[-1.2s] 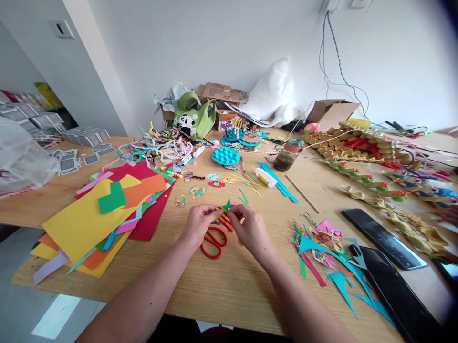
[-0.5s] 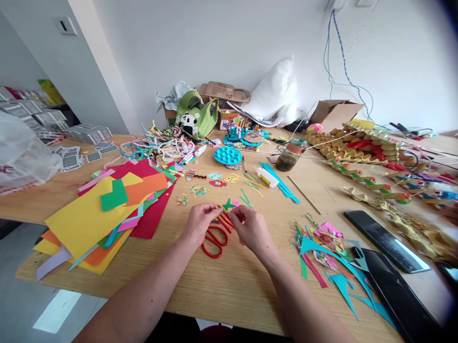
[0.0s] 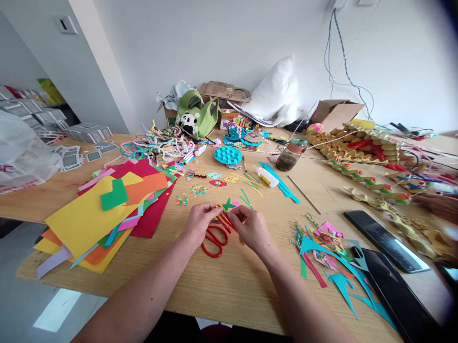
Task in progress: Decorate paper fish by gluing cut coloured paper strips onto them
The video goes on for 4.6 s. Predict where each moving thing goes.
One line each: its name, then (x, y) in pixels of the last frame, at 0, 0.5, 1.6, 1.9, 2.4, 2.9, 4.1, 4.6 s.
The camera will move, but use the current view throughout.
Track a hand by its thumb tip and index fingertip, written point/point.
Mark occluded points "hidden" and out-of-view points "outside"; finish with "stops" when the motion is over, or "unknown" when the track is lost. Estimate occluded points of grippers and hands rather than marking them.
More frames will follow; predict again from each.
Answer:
red-handled scissors: (212, 239) (212, 239) (212, 239) (212, 239) (212, 239) (206, 238) (214, 227) (223, 222)
paper fish with green tail and red and yellow strips: (225, 213) (225, 215) (223, 216) (222, 217) (216, 207) (204, 198) (183, 187) (195, 190)
left hand: (226, 209)/(223, 210) (227, 210)/(225, 211) (227, 211)/(224, 212) (226, 211)/(222, 211) (215, 201)/(210, 200) (202, 193)/(197, 193) (181, 186)/(175, 184) (191, 189)/(187, 187)
right hand: (229, 213)/(230, 221) (226, 211)/(233, 221) (225, 214)/(232, 222) (224, 214)/(232, 224) (252, 199)/(250, 209) (205, 246)/(212, 240) (215, 232)/(212, 232) (216, 216)/(218, 227)

